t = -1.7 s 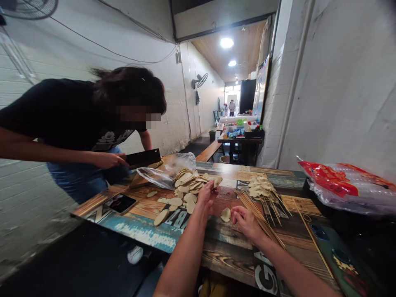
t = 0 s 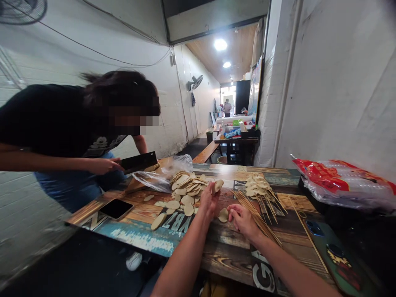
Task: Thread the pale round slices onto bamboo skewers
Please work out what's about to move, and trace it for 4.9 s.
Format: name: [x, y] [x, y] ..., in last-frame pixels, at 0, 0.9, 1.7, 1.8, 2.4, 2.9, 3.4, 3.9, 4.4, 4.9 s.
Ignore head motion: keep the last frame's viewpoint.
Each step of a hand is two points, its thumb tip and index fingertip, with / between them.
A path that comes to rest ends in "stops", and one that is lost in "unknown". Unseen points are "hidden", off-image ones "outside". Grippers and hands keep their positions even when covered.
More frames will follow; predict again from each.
bamboo skewer: [224, 204] [229, 197] [239, 185] [238, 186] [237, 186] [235, 188] [226, 201] stops
pale round slice: [218, 186] [227, 195] [239, 189] [239, 189] [237, 191] [235, 192] [227, 201] stops
left hand: [213, 180]/[214, 184] [228, 188]/[226, 190] [226, 217]/[224, 212] [226, 215]/[225, 212] [216, 189]/[215, 187] [215, 189]/[214, 187] [213, 183]/[210, 183] [212, 179]/[209, 180] stops
right hand: [229, 209]/[227, 211] [233, 208]/[231, 214] [245, 197]/[243, 204] [244, 198]/[243, 205] [242, 199]/[240, 206] [241, 201]/[239, 207] [233, 211]/[233, 217] stops

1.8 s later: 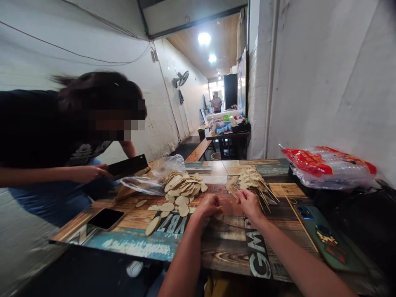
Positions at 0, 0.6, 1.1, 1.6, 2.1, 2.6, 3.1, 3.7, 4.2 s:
bamboo skewer: [230, 181] [229, 181] [227, 184] [219, 197] stops
pale round slice: [231, 184] [229, 186] [228, 188] [220, 197] stops
left hand: [221, 211]/[219, 208] [210, 186]/[208, 184] [208, 187]/[207, 184] [206, 181]/[203, 181] [204, 177]/[202, 179] [205, 177]/[203, 178] [204, 177]/[202, 178] [202, 178]/[200, 178] [205, 178]/[203, 179]
right hand: [237, 192]/[236, 199] [235, 193]/[234, 200] [234, 196]/[233, 202] [227, 206]/[227, 212] [227, 207]/[226, 213] [227, 207]/[226, 213] [227, 206]/[228, 214] [229, 206]/[228, 212] [229, 204]/[227, 209]

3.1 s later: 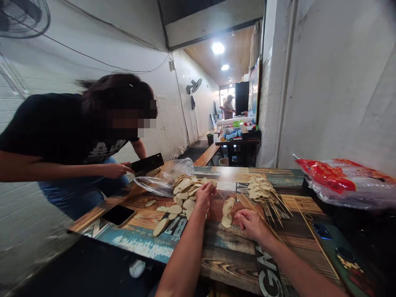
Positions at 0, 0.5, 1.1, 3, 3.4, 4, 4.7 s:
bamboo skewer: [227, 205] [228, 204] [229, 203] [236, 198] [237, 199] [244, 195] [242, 192]
pale round slice: [228, 206] [229, 206] [229, 205] [235, 198] [236, 198] [243, 193] [241, 193]
pale round slice: [213, 185] [211, 184] [214, 185] [228, 189] [229, 189] [238, 183] [236, 183]
pale round slice: hidden hidden hidden [182, 183] [186, 183] [221, 187] [225, 198]
pale oval slice: hidden hidden hidden hidden hidden [227, 193] [233, 206]
left hand: [213, 182]/[211, 183] [211, 183]/[209, 183] [214, 184]/[212, 184] [185, 183]/[182, 189] [188, 187]/[184, 189] [223, 194]/[221, 193] [228, 201]/[227, 200]
right hand: [236, 215]/[236, 223] [238, 214]/[236, 221] [238, 213]/[236, 218] [242, 207]/[240, 212] [243, 206]/[241, 211] [248, 201]/[246, 207] [245, 201]/[245, 207]

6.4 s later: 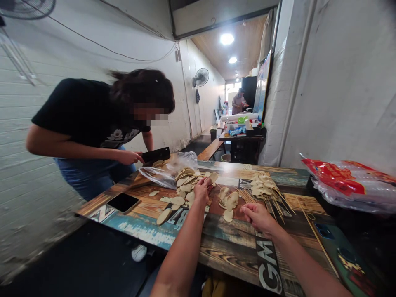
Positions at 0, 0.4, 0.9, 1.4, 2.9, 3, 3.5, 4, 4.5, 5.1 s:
pale round slice: [225, 196] [225, 195] [225, 194] [224, 194] [229, 191] [229, 190] [228, 192] [231, 188] [231, 187] [229, 192]
pale round slice: [213, 178] [215, 178] [215, 177] [215, 179] [224, 183] [224, 183] [225, 186] stops
left hand: [211, 177]/[208, 177] [213, 177]/[210, 177] [214, 177]/[210, 178] [216, 179]/[212, 180] [222, 179]/[220, 180] [219, 177]/[219, 180] [225, 180]/[225, 181] [228, 181]/[232, 184] [234, 184]/[236, 187] [225, 181]/[225, 181]

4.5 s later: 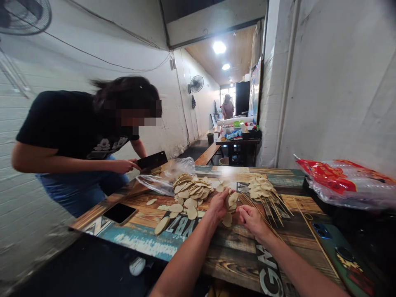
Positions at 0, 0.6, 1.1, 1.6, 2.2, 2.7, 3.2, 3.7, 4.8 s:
bamboo skewer: [232, 200] [230, 203] [242, 190] [239, 193] [228, 204] stops
pale round slice: [233, 200] [230, 204] [242, 192] [239, 194] [231, 207] stops
pale round slice: [227, 191] [225, 197] [239, 184] [235, 187] [224, 199] stops
pale round slice: [222, 187] [222, 190] [235, 179] [229, 182] [218, 198] stops
pale round slice: hidden hidden hidden [220, 194] [207, 184] [208, 184] [209, 184] [210, 184] hidden
left hand: [230, 188]/[232, 191] [222, 185]/[221, 185] [226, 209]/[225, 203] [224, 198]/[221, 199] [207, 181]/[203, 184] [206, 181]/[204, 184] [212, 184]/[208, 184] [213, 185]/[208, 184] unknown
right hand: [238, 209]/[235, 213] [235, 211]/[234, 215] [248, 198]/[247, 202] [245, 202]/[243, 205] [240, 213]/[238, 218] [238, 213]/[236, 217] [238, 213]/[237, 218] [239, 212]/[237, 217] [236, 211]/[233, 216]

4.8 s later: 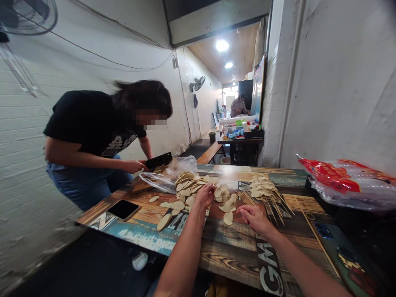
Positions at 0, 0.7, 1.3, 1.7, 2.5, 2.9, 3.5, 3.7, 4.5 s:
bamboo skewer: [230, 201] [230, 202] [231, 199] [231, 199] [232, 199] [233, 196] [234, 194] [235, 194] [265, 192]
pale round slice: [231, 203] [232, 203] [232, 200] [232, 200] [232, 200] [234, 198] [236, 196] [237, 196] [261, 190]
pale round slice: [225, 196] [227, 197] [227, 193] [227, 193] [229, 193] [228, 189] [230, 186] [231, 187] [259, 184]
pale round slice: [219, 195] [221, 194] [224, 190] [225, 189] [226, 188] [225, 185] [225, 182] [227, 182] [257, 181]
pale round slice: hidden [216, 184] [220, 185] [221, 186] [221, 184] [221, 182] [220, 179] [223, 179] [255, 177]
right hand: [238, 209]/[236, 214] [239, 210]/[236, 215] [239, 207]/[237, 213] [239, 207]/[236, 213] [240, 207]/[237, 212] [241, 208]/[238, 213] [241, 205]/[238, 210] [241, 206]/[239, 212] [269, 191]/[264, 194]

